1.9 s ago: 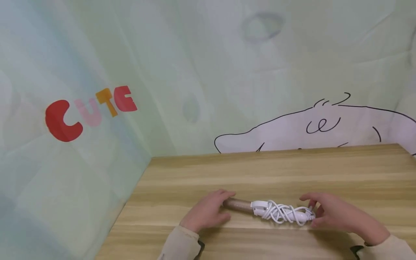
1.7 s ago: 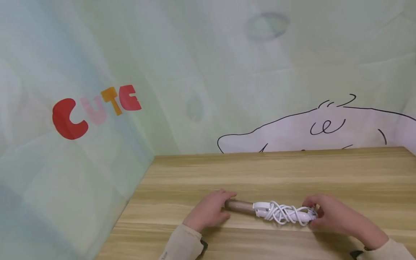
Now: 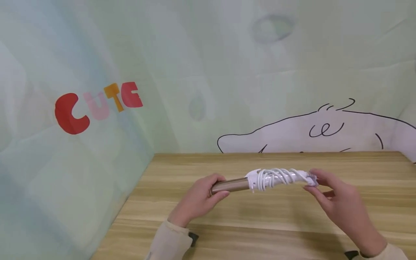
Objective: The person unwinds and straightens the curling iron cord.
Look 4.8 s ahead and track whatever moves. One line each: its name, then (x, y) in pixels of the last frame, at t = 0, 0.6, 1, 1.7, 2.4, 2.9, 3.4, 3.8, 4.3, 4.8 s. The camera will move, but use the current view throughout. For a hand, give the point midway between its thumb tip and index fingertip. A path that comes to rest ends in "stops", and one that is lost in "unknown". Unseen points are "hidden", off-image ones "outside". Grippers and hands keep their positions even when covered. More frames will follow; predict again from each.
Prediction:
white curling iron with cord: (263, 180) (261, 187) (256, 190) (250, 193) (253, 194) (256, 196) (257, 192) (263, 195) (271, 203) (270, 205)
left hand: (221, 188) (227, 193) (232, 192) (234, 191) (238, 192) (238, 195) (238, 194) (247, 201) (257, 209) (257, 216)
right hand: (296, 179) (293, 184) (285, 190) (281, 193) (288, 189) (291, 187) (289, 182) (294, 182) (300, 182) (297, 184)

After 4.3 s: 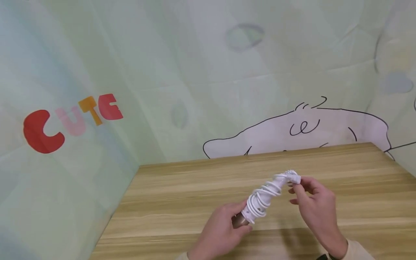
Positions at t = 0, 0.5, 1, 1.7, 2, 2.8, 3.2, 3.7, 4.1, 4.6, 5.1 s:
white curling iron with cord: (257, 204) (257, 206) (255, 204) (248, 207) (249, 217) (237, 192) (232, 189) (230, 190) (232, 192) (234, 203) (246, 227)
left hand: (245, 212) (245, 218) (241, 211) (231, 206) (230, 210) (220, 194) (216, 192) (214, 192) (216, 193) (218, 202) (228, 216)
right hand: (283, 180) (281, 182) (271, 184) (269, 193) (274, 189) (264, 203) (258, 210) (252, 213) (251, 211) (253, 212) (264, 189)

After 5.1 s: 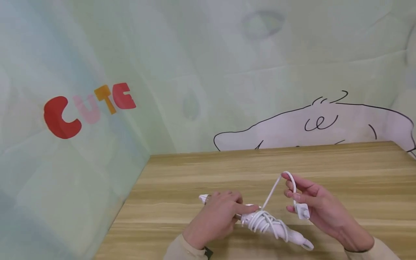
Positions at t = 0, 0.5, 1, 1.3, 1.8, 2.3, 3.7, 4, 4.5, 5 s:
white curling iron with cord: (257, 221) (264, 233) (258, 209) (255, 199) (258, 196) (250, 190) (249, 220) (253, 230) (243, 187) (223, 168)
left hand: (238, 209) (247, 219) (241, 204) (239, 197) (241, 194) (233, 190) (227, 211) (233, 217) (228, 188) (206, 172)
right hand: (278, 184) (281, 179) (283, 202) (281, 205) (247, 222) (250, 231) (290, 186) (292, 183) (283, 201) (285, 210)

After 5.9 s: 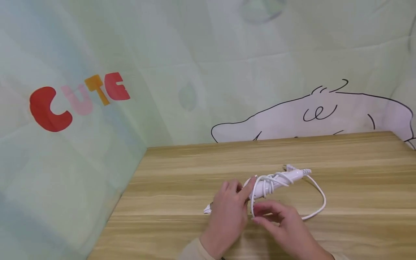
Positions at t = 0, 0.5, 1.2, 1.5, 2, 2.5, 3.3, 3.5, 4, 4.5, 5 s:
white curling iron with cord: (259, 188) (252, 195) (271, 236) (267, 213) (242, 173) (249, 183) (260, 221) (264, 233) (268, 243) (257, 191) (230, 161)
left hand: (243, 186) (234, 190) (254, 219) (252, 207) (224, 177) (230, 182) (244, 210) (244, 219) (251, 226) (237, 189) (213, 168)
right hand: (244, 213) (260, 213) (294, 172) (286, 181) (280, 204) (264, 191) (280, 192) (281, 187) (279, 184) (270, 201) (273, 207)

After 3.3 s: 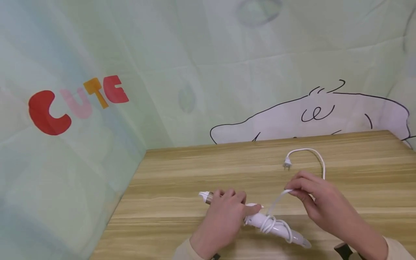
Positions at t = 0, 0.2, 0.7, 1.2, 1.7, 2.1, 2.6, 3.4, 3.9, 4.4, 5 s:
white curling iron with cord: (260, 222) (265, 234) (268, 243) (257, 192) (230, 162) (237, 171) (253, 189) (252, 205) (267, 244) (255, 190) (247, 179)
left hand: (245, 210) (244, 219) (251, 227) (237, 190) (212, 169) (218, 174) (236, 186) (232, 197) (252, 226) (241, 192) (229, 181)
right hand: (280, 192) (281, 187) (279, 184) (270, 201) (273, 207) (266, 200) (257, 194) (273, 211) (281, 185) (263, 209) (256, 210)

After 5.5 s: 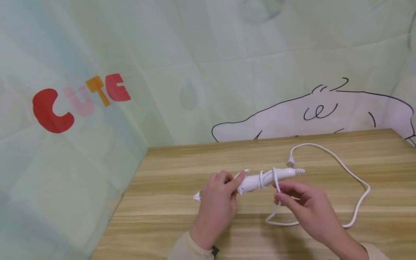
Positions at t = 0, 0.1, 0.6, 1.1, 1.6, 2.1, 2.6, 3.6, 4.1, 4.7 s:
white curling iron with cord: (251, 183) (251, 188) (261, 225) (256, 185) (252, 180) (258, 187) (250, 196) (262, 195) (254, 180) (244, 179)
left hand: (231, 182) (230, 185) (243, 212) (241, 188) (233, 180) (240, 185) (232, 190) (246, 193) (235, 182) (225, 179)
right hand: (266, 190) (266, 194) (281, 187) (264, 199) (259, 207) (256, 200) (262, 207) unknown

